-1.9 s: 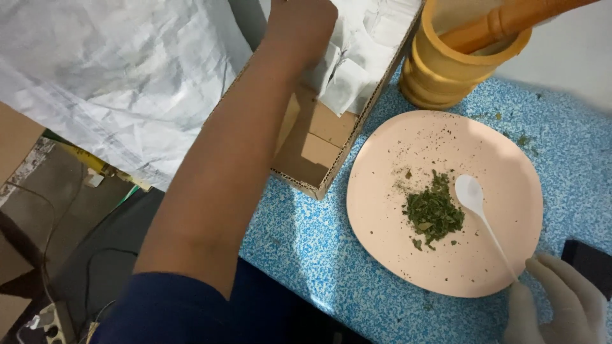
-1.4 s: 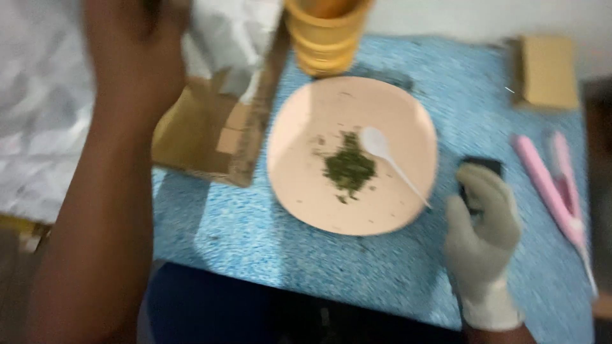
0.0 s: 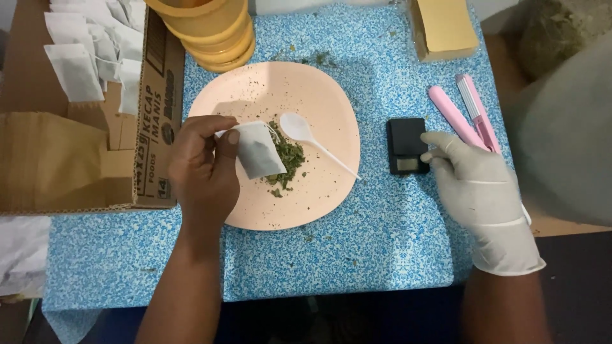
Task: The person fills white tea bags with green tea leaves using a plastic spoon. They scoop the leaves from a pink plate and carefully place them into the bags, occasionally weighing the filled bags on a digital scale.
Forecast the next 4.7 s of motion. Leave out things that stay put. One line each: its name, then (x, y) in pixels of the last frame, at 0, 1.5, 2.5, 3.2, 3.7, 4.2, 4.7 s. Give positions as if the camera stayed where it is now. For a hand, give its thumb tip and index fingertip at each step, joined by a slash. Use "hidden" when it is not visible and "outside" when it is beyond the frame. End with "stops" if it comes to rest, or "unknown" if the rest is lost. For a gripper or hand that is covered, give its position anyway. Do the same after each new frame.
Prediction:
white filled tea bag: (258, 150) (263, 153) (264, 153) (266, 154) (268, 153) stops
left hand: (231, 132)/(232, 123) (238, 134)/(238, 125) (239, 135)/(238, 125) (240, 135)/(241, 127) (242, 135)/(243, 127) (246, 137)/(247, 127) (248, 137)/(250, 129)
right hand: (442, 158)/(427, 137) (395, 163)/(421, 111) (429, 148)/(417, 121) (431, 150)/(416, 121) (458, 137)/(453, 105) (458, 141)/(453, 113) (443, 156)/(430, 132)

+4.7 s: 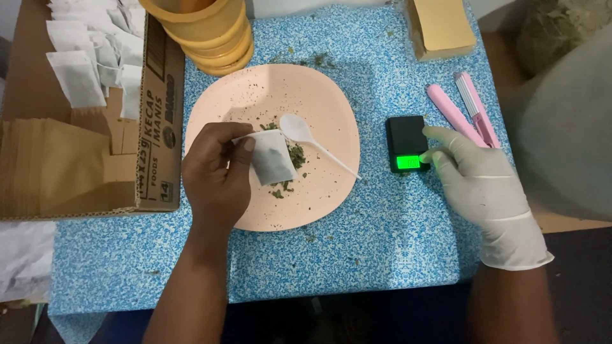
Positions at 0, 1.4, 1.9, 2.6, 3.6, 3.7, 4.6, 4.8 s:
white filled tea bag: (271, 158) (321, 171) (344, 159) (415, 128) stops
left hand: (247, 139)/(249, 131) (321, 188)/(306, 140) (323, 186)/(300, 130) (308, 170)/(297, 131) (303, 168)/(294, 129) stops
right hand: (442, 154)/(428, 130) (329, 192)/(336, 156) (352, 180)/(362, 143) (424, 142)/(434, 123) (478, 122)/(475, 108) (478, 122)/(475, 108) (428, 130)/(441, 122) (430, 131)/(437, 124)

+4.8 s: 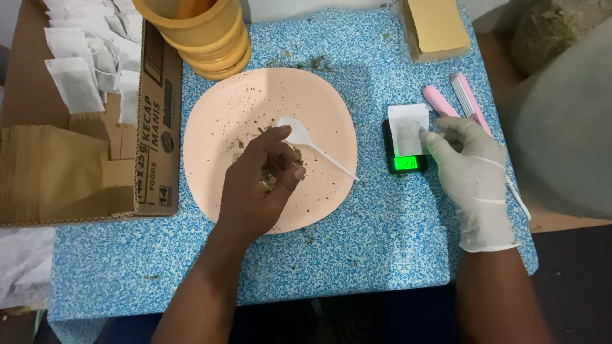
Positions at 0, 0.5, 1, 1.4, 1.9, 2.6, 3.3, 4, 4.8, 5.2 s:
white filled tea bag: (409, 130) (412, 125) (331, 139) (247, 148) (218, 169) (229, 173) (228, 171) (233, 168) (233, 167) (241, 159)
white plastic spoon: (317, 148) (317, 148) (317, 148) (317, 148) (310, 145) (291, 118) (285, 128) (278, 146) (283, 151) (291, 144)
left hand: (298, 169)/(289, 131) (296, 168)/(287, 131) (297, 167)/(285, 124) (247, 155)/(237, 130) (206, 161)/(207, 145) (212, 161)/(222, 151) (215, 158)/(215, 161) (217, 163)/(221, 156) (229, 180)/(221, 136) (223, 164)/(216, 149)
right hand: (425, 132)/(433, 124) (435, 136)/(436, 115) (356, 153)/(367, 128) (304, 165)/(306, 144) (324, 155)/(324, 145) (308, 134)/(299, 117) (302, 138)/(301, 131) (303, 154)/(298, 150) (306, 158)/(299, 152) (309, 158)/(303, 134)

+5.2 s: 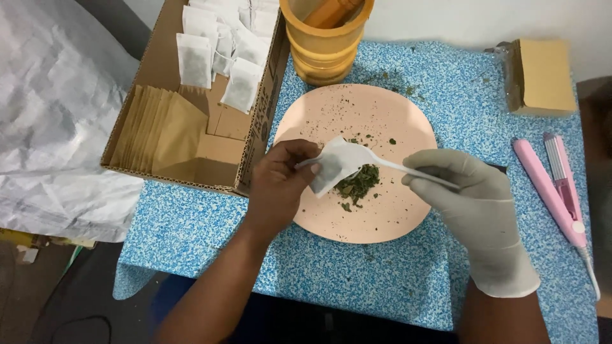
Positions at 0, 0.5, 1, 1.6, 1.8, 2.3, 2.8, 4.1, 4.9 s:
white filled tea bag: (333, 165) (338, 164) (343, 160) (345, 163) (345, 167) (346, 171) (345, 171) (344, 162) (344, 160)
white plastic spoon: (394, 165) (407, 158) (408, 156) (397, 160) (394, 164) (400, 163) (400, 162) (394, 163) (388, 161)
left hand: (317, 166)/(315, 151) (318, 162)/(317, 144) (324, 171)/(322, 148) (322, 169)/(326, 152) (322, 168)/(327, 151) (321, 168)/(327, 152) (319, 165)/(324, 153) (326, 171)/(322, 150) (328, 173)/(323, 153)
right hand: (408, 183)/(410, 160) (448, 162)/(437, 150) (450, 160)/(442, 149) (438, 160)/(429, 154) (434, 162)/(424, 157) (438, 159)/(428, 155) (436, 158)/(426, 155) (432, 160)/(423, 155) (426, 158)/(416, 155)

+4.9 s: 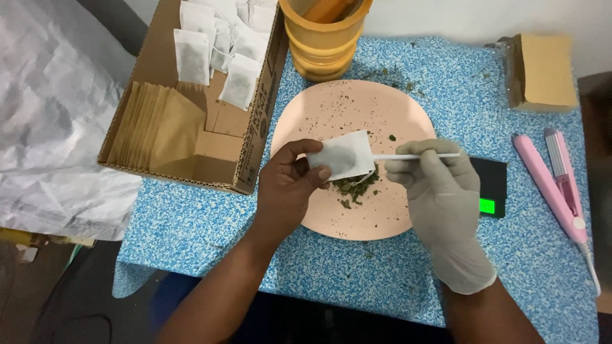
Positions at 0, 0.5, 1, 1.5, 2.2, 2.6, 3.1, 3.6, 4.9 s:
white filled tea bag: (342, 157) (342, 156) (340, 153) (335, 151) (330, 147) (325, 143) (317, 140) (315, 142) (360, 167)
white plastic spoon: (386, 158) (385, 158) (389, 153) (398, 149) (413, 145) (428, 139) (406, 151) (427, 141) (368, 145)
left hand: (327, 170)/(321, 150) (328, 173)/(321, 147) (328, 174)/(319, 146) (324, 170)/(314, 143) (320, 168)/(309, 141) (314, 166)/(299, 134) (302, 160)/(290, 130) (304, 162)/(291, 127) (341, 188)/(346, 158)
right hand: (425, 154)/(415, 151) (424, 156)/(414, 152) (429, 152)/(420, 149) (437, 149)/(429, 146) (456, 147)/(448, 143) (469, 148)/(461, 139) (441, 148)/(433, 144) (456, 144)/(446, 138) (378, 173)/(373, 166)

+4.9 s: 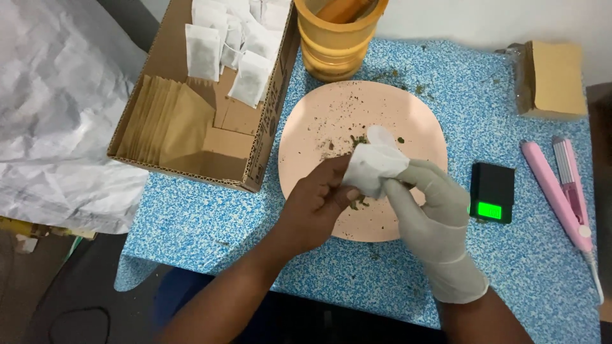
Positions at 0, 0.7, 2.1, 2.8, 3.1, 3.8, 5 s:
white filled tea bag: (373, 169) (359, 168) (343, 162) (343, 160) (341, 159) (343, 174) (355, 161)
white plastic spoon: (385, 140) (385, 140) (434, 141) (418, 153) (413, 156) (407, 182) (431, 165)
left hand: (352, 189)/(358, 159) (356, 188)/(354, 163) (343, 176)/(341, 163) (336, 172)/(338, 151) (335, 171)/(336, 146) (333, 170)/(338, 155) (335, 170)/(336, 153)
right hand: (390, 176)/(386, 168) (402, 167)/(397, 162) (440, 158)/(453, 145) (435, 164)/(439, 162) (433, 167)/(435, 166) (422, 193)/(425, 174) (472, 170)/(470, 159)

